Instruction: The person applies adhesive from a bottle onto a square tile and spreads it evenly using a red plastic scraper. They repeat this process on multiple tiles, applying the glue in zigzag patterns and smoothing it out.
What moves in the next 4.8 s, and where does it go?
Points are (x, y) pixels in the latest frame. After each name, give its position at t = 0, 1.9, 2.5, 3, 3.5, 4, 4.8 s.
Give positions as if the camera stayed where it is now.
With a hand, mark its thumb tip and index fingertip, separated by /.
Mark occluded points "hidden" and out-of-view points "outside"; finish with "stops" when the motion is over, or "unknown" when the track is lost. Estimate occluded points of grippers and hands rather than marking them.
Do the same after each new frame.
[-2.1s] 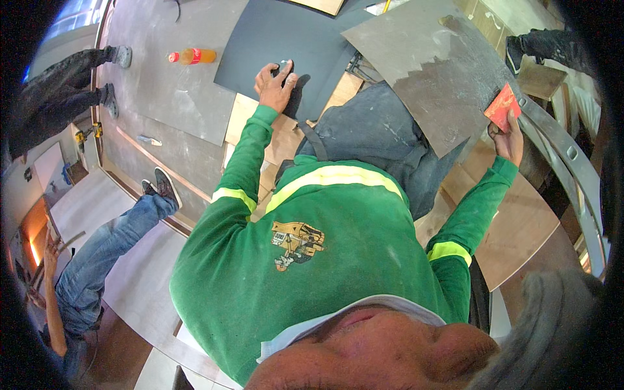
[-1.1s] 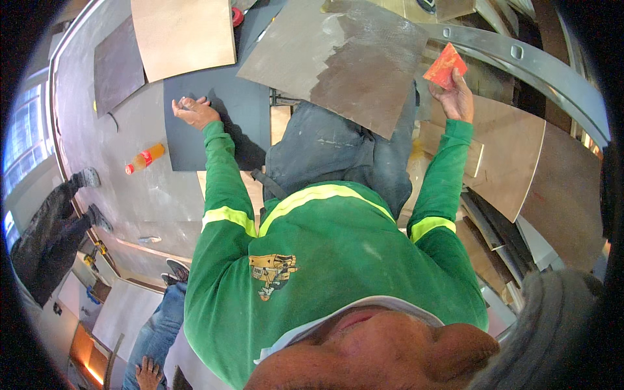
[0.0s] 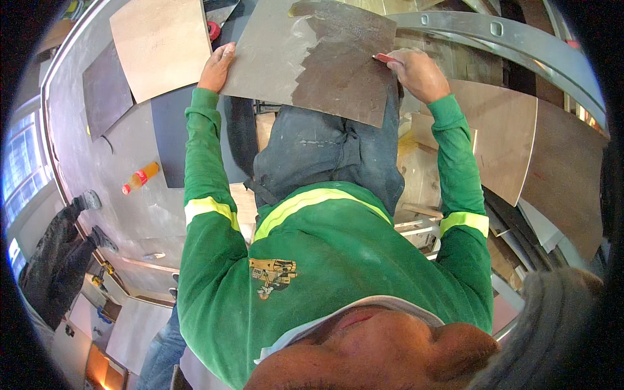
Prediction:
gray-brown square laminate tile: (312, 55) (348, 85) (348, 81) (348, 83) (349, 88) stops
red plastic scraper: (385, 58) (352, 88) (365, 62) (368, 55) (351, 103) (349, 151) (371, 61)
left hand: (232, 46)/(233, 45) (283, 99)/(273, 87) (283, 99)/(275, 89) (285, 99)/(275, 88) stops
right hand: (392, 63)/(390, 59) (378, 86)/(360, 81) (379, 68)/(371, 62) (380, 61)/(365, 53) (374, 115)/(353, 104) (374, 157)/(355, 146) (378, 65)/(375, 56)

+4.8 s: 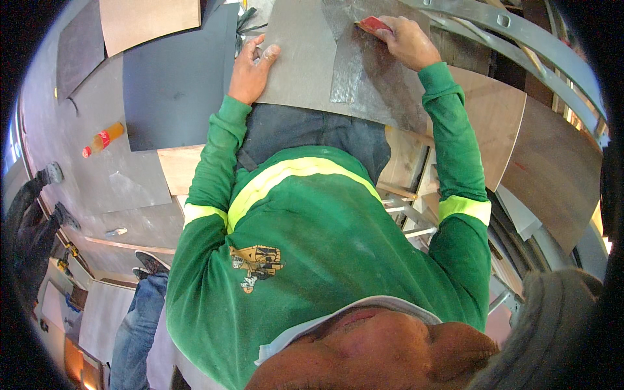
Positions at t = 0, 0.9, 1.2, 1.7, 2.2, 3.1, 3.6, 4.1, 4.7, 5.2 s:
gray-brown square laminate tile: (343, 51) (349, 50) (354, 31) (374, 33) (373, 39) (367, 38) (363, 42) (354, 67) (357, 66) (360, 70)
red plastic scraper: (372, 26) (348, 105) (392, 82) (392, 84) (399, 93) (401, 66) (401, 85) (397, 40) (332, 54) (364, 73)
left hand: (278, 49)/(263, 37) (274, 40)/(267, 37) (292, 19)/(283, 19) (317, 14)/(310, 12) (316, 16)/(305, 10) (314, 43)/(295, 25) (308, 50)/(297, 33) (335, 120)/(331, 108) (339, 130)/(336, 114) (159, 126)/(161, 121)
right hand: (380, 30)/(377, 22) (374, 119)/(358, 105) (407, 100)/(398, 83) (407, 106)/(399, 87) (418, 118)/(410, 98) (407, 79)/(405, 69) (408, 100)/(406, 86) (403, 50)/(401, 39) (344, 52)/(338, 43) (370, 74)/(366, 63)

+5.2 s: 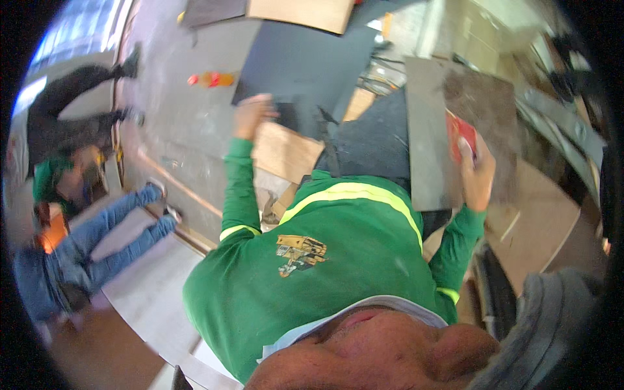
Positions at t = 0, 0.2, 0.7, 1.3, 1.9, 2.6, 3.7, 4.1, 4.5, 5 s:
red plastic scraper: (460, 136) (465, 136) (487, 160) (508, 175) (500, 179) (514, 197) (509, 191) (501, 177) (485, 164) (467, 139)
red-capped bottle of amber adhesive: (212, 79) (212, 87) (217, 63) (457, 94) (462, 73) (490, 192) (455, 135) (457, 131) (449, 105) (452, 98)
left hand: (266, 101)/(268, 99) (221, 87)/(201, 86) (222, 64)/(205, 59) (411, 78)/(445, 62) (431, 46)/(458, 47) (457, 137)/(484, 156) (419, 95)/(446, 103) (419, 102)/(446, 105) (416, 76)/(439, 76) (416, 83)/(437, 65)
right hand: (465, 139)/(464, 128) (470, 141)/(469, 132) (493, 165)/(493, 155) (514, 181)/(515, 169) (507, 186)/(507, 174) (521, 203)/(524, 188) (516, 199)/(520, 184) (506, 183)/(510, 169) (491, 168)/(493, 157) (481, 141)/(473, 129)

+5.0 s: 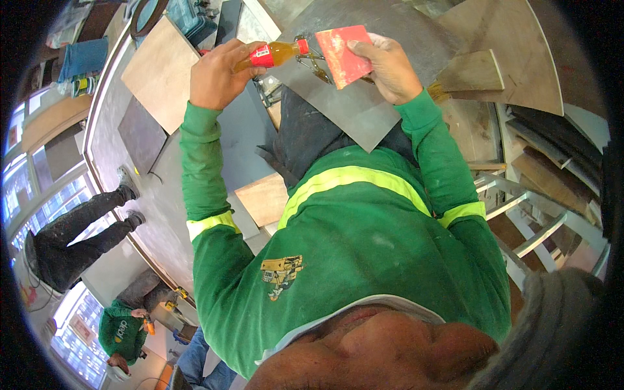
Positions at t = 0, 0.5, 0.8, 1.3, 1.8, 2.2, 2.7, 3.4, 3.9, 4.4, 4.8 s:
gray-brown square laminate tile: (366, 66) (366, 66) (366, 66) (366, 66) (366, 66) (354, 56) (366, 54) (370, 44) (372, 47) stops
red plastic scraper: (345, 56) (352, 56) (354, 51) (348, 39) (331, 37) (303, 21) (305, 42) (316, 5) (313, 3) (323, 6) (305, 18)
red-capped bottle of amber adhesive: (267, 56) (231, 51) (211, 67) (232, 25) (233, 28) (233, 36) stops
left hand: (264, 70)/(261, 44) (243, 57)/(227, 41) (229, 55)/(209, 52) (252, 20)/(233, 23) (250, 25)/(233, 23) (249, 71)/(270, 57) (263, 53)/(277, 41) (278, 53)/(283, 40) (280, 55)/(288, 43) (279, 53)/(289, 42) (280, 51)/(290, 37)
right hand: (352, 43)/(342, 43) (348, 48)/(346, 46) (350, 42)/(349, 37) (346, 31)/(348, 28) (330, 34)/(334, 30) (312, 18)/(302, 15) (329, 39)/(309, 40) (321, 5)/(318, 2) (314, 6)/(311, 1) (321, 4)/(322, 1) (305, 19)/(307, 16)

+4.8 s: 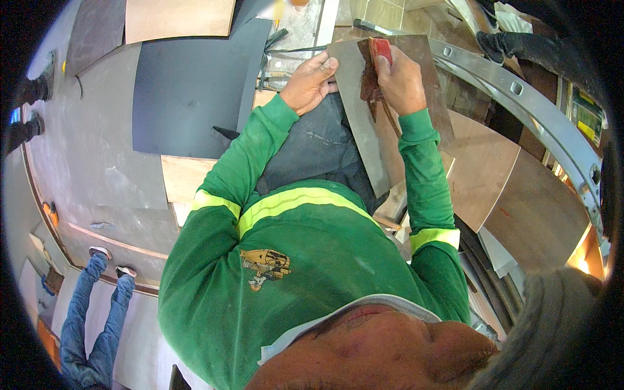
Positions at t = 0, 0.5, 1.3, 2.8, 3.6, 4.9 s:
gray-brown square laminate tile: (390, 105) (392, 105) (391, 105) (385, 98) stops
red plastic scraper: (380, 54) (369, 54) (337, 60) (357, 33) (342, 54) (345, 67)
left hand: (334, 60)/(346, 51) (338, 66)/(352, 51) (278, 40)/(350, 48) (334, 78)/(331, 57) (317, 59)/(323, 44) (333, 101)/(336, 71)
right hand: (380, 56)/(382, 53) (369, 61)/(370, 55) (345, 79)/(344, 63) (376, 41)/(364, 27) (366, 67)/(354, 53) (372, 84)/(352, 68)

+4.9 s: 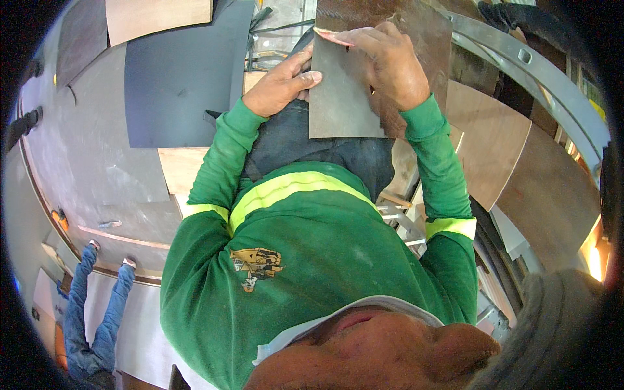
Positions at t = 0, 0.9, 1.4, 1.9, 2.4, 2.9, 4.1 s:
red plastic scraper: (332, 37) (382, 32) (371, 40) (377, 90) (375, 112) (394, 95) (336, 46)
left hand: (323, 75)/(325, 44) (320, 73)/(318, 49) (316, 71)/(311, 48) (318, 70)/(321, 47) (319, 72)/(328, 59) (319, 71)/(330, 60) (334, 118)/(342, 98)
right hand: (364, 54)/(340, 37) (405, 52)/(386, 33) (401, 55)/(383, 41) (400, 112)/(386, 90) (394, 137)/(386, 116) (405, 109)/(402, 96) (358, 58)/(346, 48)

